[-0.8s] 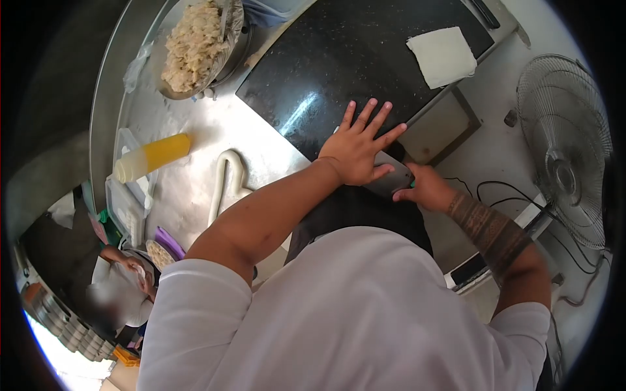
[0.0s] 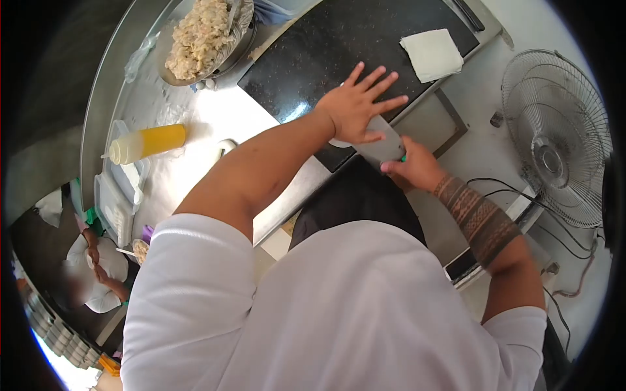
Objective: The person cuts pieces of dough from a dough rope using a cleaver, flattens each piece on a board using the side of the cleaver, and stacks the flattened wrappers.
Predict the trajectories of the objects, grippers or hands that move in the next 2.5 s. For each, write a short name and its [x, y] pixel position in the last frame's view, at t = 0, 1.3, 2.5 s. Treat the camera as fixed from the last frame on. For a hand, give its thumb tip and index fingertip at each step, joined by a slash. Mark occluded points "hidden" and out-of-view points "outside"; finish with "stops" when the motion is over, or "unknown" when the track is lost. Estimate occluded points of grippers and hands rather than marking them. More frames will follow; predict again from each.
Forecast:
steel cleaver with green handle: [381, 144] [393, 108] [389, 95]
left hand: [383, 134]/[405, 99] [394, 94]/[413, 59] [390, 68]/[397, 40]
right hand: [383, 167]/[392, 144] [397, 133]/[405, 114] [400, 118]/[410, 97]

